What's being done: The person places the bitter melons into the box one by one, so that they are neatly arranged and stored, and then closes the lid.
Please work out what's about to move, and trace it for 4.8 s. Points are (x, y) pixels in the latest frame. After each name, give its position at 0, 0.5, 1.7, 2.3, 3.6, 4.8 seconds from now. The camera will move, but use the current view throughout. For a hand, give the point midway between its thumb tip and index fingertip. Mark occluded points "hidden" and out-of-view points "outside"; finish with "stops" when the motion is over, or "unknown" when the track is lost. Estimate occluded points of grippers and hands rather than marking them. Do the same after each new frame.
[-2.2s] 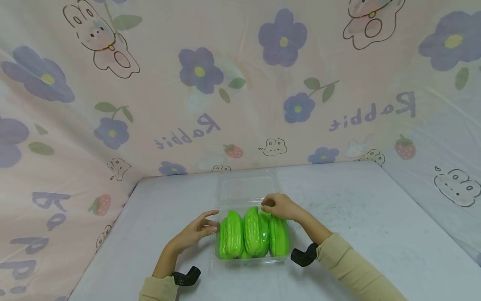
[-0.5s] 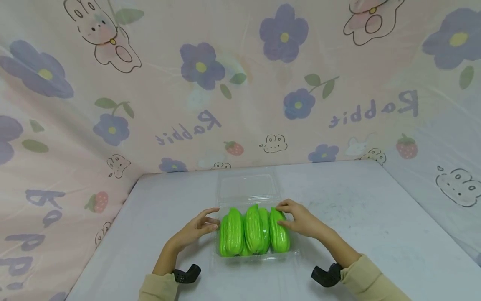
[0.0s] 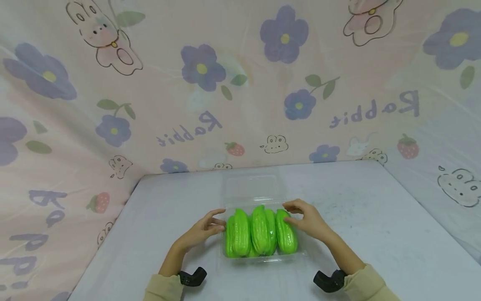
left hand: (225, 220) (227, 213) (227, 207) stops
right hand: (287, 214) (304, 204) (297, 203) stops

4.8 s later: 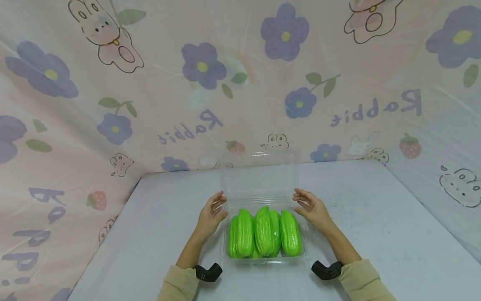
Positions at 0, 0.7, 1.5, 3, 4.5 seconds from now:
clear plastic clamshell box: (263, 220) (264, 224) (265, 227) (265, 229) (264, 231)
left hand: (227, 204) (227, 207) (227, 208) (224, 206) (225, 213)
right hand: (297, 200) (300, 198) (306, 193) (303, 201) (303, 212)

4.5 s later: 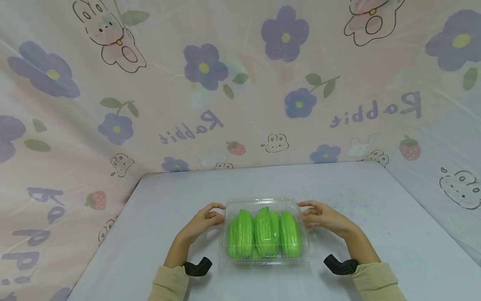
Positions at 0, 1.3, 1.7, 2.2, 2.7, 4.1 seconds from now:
clear plastic clamshell box: (265, 232) (265, 221) (263, 215) (264, 212) stops
left hand: (226, 214) (226, 207) (225, 216) (227, 232) (229, 237) (230, 237)
right hand: (304, 213) (302, 209) (302, 205) (302, 201) (304, 207) (304, 237)

